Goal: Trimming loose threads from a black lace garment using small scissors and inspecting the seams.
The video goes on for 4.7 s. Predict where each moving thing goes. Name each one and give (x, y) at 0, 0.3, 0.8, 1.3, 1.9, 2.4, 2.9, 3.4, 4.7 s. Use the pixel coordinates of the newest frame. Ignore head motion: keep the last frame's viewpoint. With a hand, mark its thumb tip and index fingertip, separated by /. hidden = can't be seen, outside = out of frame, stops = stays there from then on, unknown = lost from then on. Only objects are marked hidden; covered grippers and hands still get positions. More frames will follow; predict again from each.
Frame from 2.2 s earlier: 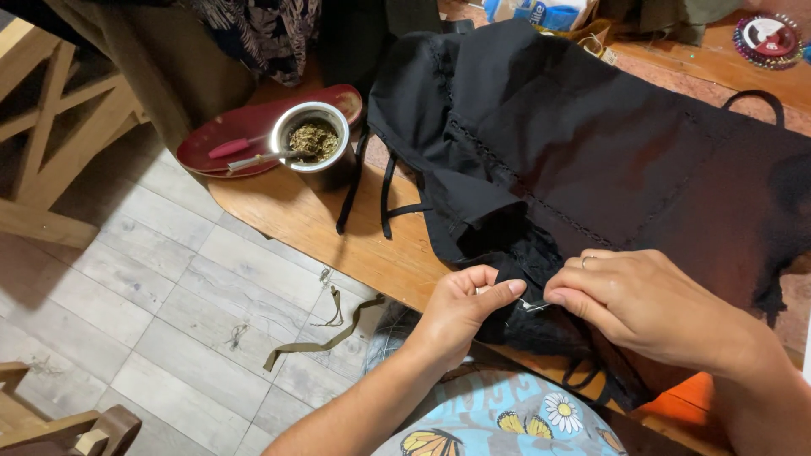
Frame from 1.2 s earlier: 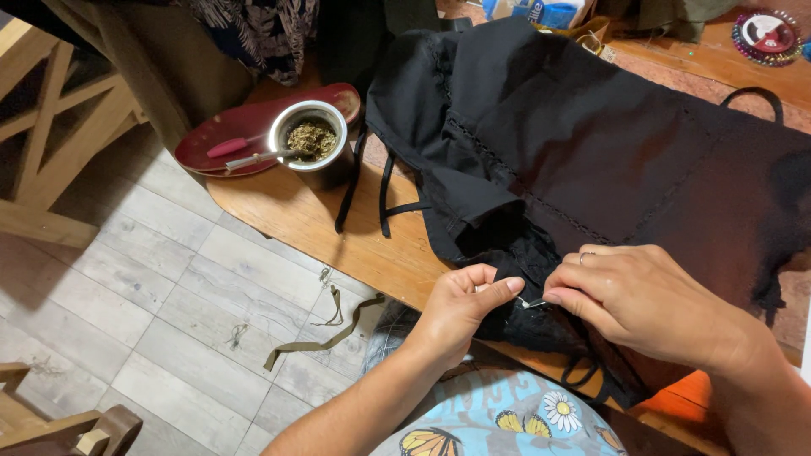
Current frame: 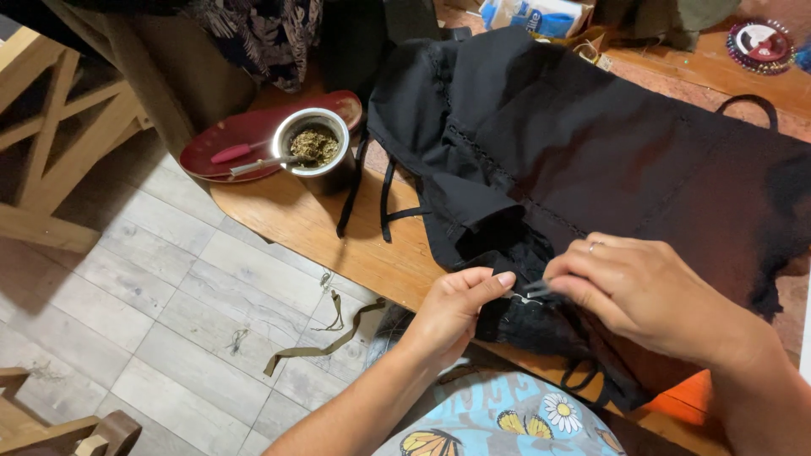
small blue thread snips: (542, 289) (548, 296) (544, 295) (540, 287) (577, 319) (558, 287) (550, 306) (580, 302) (554, 289)
left hand: (512, 278)/(504, 297) (501, 275)/(503, 293) (521, 309)/(511, 285) (520, 305)/(505, 285) (521, 306)/(500, 289) (522, 301)/(505, 284) (528, 302)/(519, 310) (526, 302)/(518, 290) (515, 288)/(522, 283)
right hand: (555, 289)/(553, 286) (534, 319)/(537, 301) (539, 308)/(535, 299) (535, 293)/(536, 286) (551, 349)/(550, 353) (540, 298)/(535, 293) (534, 304)/(542, 299) (563, 335)/(553, 312) (549, 305)/(536, 280)

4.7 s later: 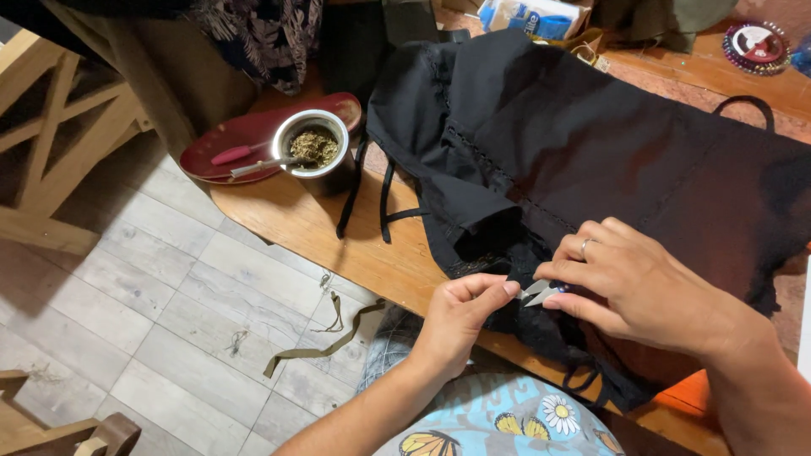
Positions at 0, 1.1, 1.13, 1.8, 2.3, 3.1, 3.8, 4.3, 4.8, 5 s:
small blue thread snips: (553, 289) (549, 289) (548, 289) (548, 287) (548, 288) (572, 265) (555, 291) (557, 281) stops
left hand: (514, 287)/(520, 283) (513, 286)/(517, 284) (513, 285)/(517, 284) (512, 284)/(516, 282) (514, 284)/(517, 283) (500, 278)/(509, 289) (500, 274)/(504, 287) (506, 285)/(500, 282) (513, 288)/(506, 287) (524, 311)/(512, 284)
right hand: (547, 305)/(535, 280) (544, 301)/(546, 285) (544, 301)/(546, 286) (542, 299)/(545, 284) (537, 302)/(542, 283) (566, 274)/(556, 265) (521, 304)/(512, 279) (522, 292)/(529, 286) (531, 294)/(532, 295) (530, 288)/(529, 291)

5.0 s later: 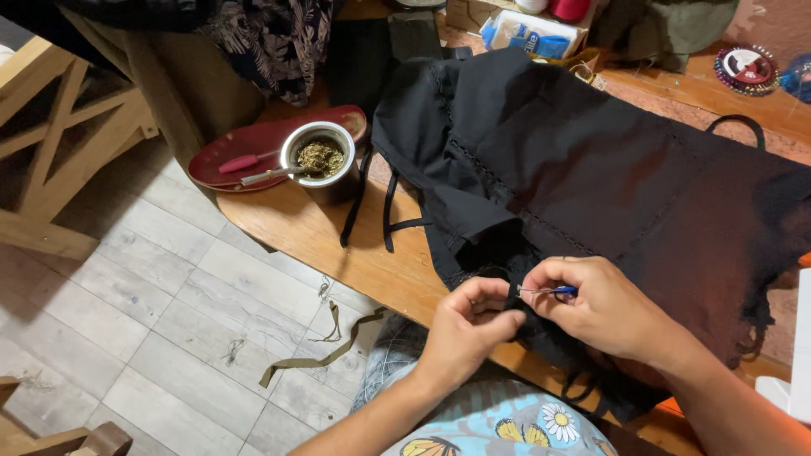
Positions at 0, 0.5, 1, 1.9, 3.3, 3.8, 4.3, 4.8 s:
small blue thread snips: (558, 290) (561, 293) (573, 276) (551, 325) (575, 290) (563, 299) (584, 291) (564, 308)
left hand: (523, 319)/(510, 292) (504, 305)/(505, 302) (514, 297)/(513, 300) (518, 307)/(522, 312) (492, 292)/(484, 290) (519, 306)/(493, 290) stops

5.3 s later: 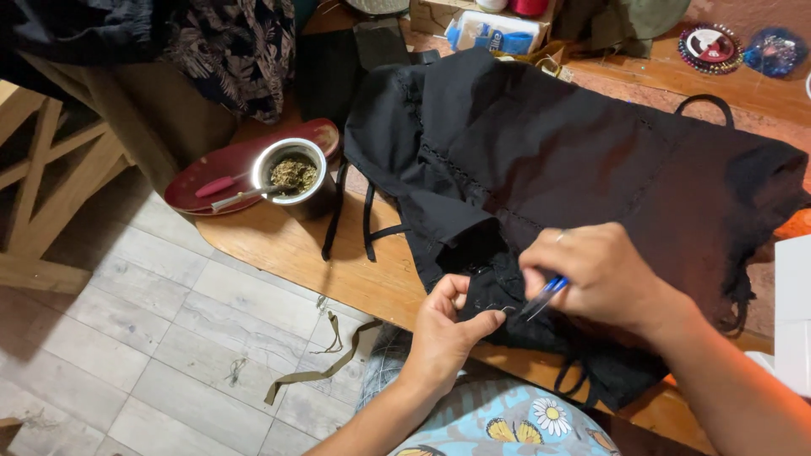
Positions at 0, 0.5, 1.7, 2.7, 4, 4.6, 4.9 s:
black lace garment: (554, 204) (556, 203) (566, 207) (557, 206) (549, 219) (556, 221) (557, 218)
small blue thread snips: (549, 291) (555, 290) (673, 189) (693, 187) (568, 223) (695, 180) (708, 180)
left hand: (503, 313)/(481, 296) (488, 372)/(492, 344) (471, 380)/(475, 352) (457, 379)/(423, 380) (414, 311)/(414, 319) (393, 296)/(405, 287) (395, 296)/(403, 281)
right hand: (532, 271)/(530, 274) (544, 310)/(527, 293) (685, 215)/(669, 156) (696, 203)/(700, 157) (575, 232)/(550, 202) (710, 133)/(684, 128) (756, 132)/(727, 137)

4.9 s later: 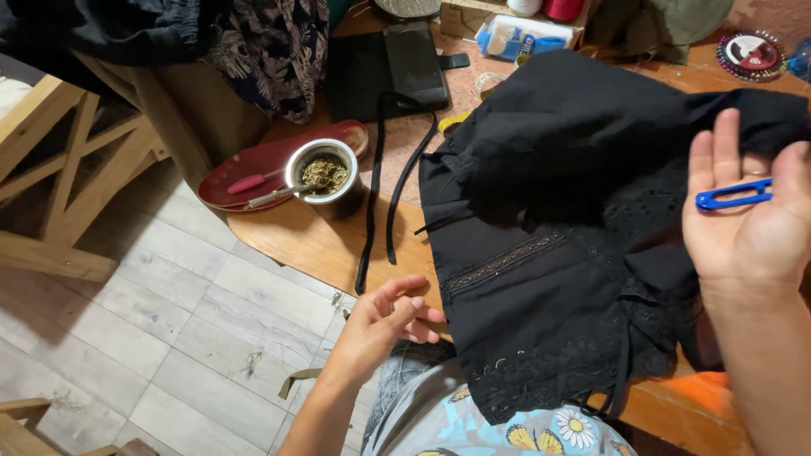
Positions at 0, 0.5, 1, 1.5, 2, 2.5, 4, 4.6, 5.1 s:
black lace garment: (587, 225) (591, 218) (591, 219) (592, 220) (592, 220) (592, 220) (603, 196) (608, 227) (623, 195)
small blue thread snips: (750, 193) (780, 195) (780, 193) (776, 193) (773, 193) (773, 192) (784, 184) outside outside
left hand: (421, 299)/(428, 284) (481, 283)/(457, 278) (480, 280)/(459, 280) (479, 281)/(458, 280) (478, 280)/(458, 279) (478, 280)/(457, 280) outside (556, 188)/(557, 185) (502, 158)/(503, 158)
right hand: (804, 144)/(772, 148) outside outside outside outside/(810, 111) outside/(807, 135) (786, 142)/(803, 134) (806, 131)/outside outside

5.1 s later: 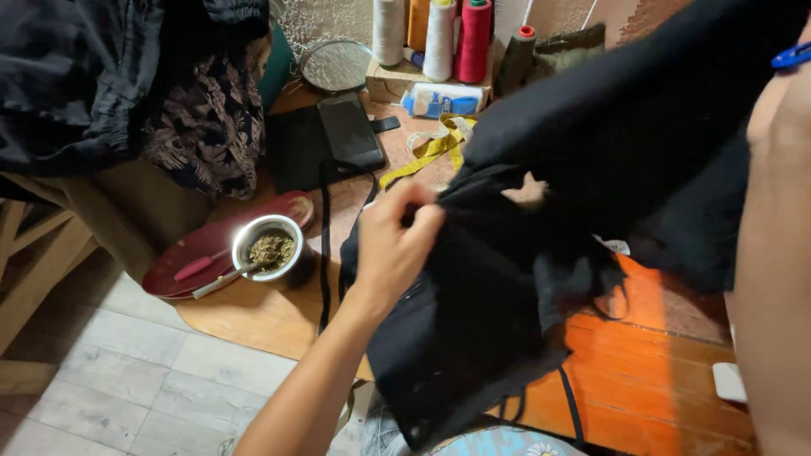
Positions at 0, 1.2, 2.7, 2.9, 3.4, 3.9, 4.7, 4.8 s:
black lace garment: (545, 228) (498, 246) (539, 254) stops
small blue thread snips: (793, 56) (524, 171) (644, 180) stops
left hand: (432, 213)/(432, 214) (394, 222)/(400, 215) (428, 243)/(428, 229) (433, 242)/(431, 218) (464, 257)/(450, 179) (463, 252)/(487, 242) (354, 177)/(395, 176) (351, 177)/(388, 176)
right hand: outside (495, 192)/(484, 184) (609, 212)/(591, 173) (617, 207)/(595, 169) (617, 206)/(589, 167) (620, 205)/(591, 163) (606, 205)/(592, 165) (607, 205)/(595, 164)

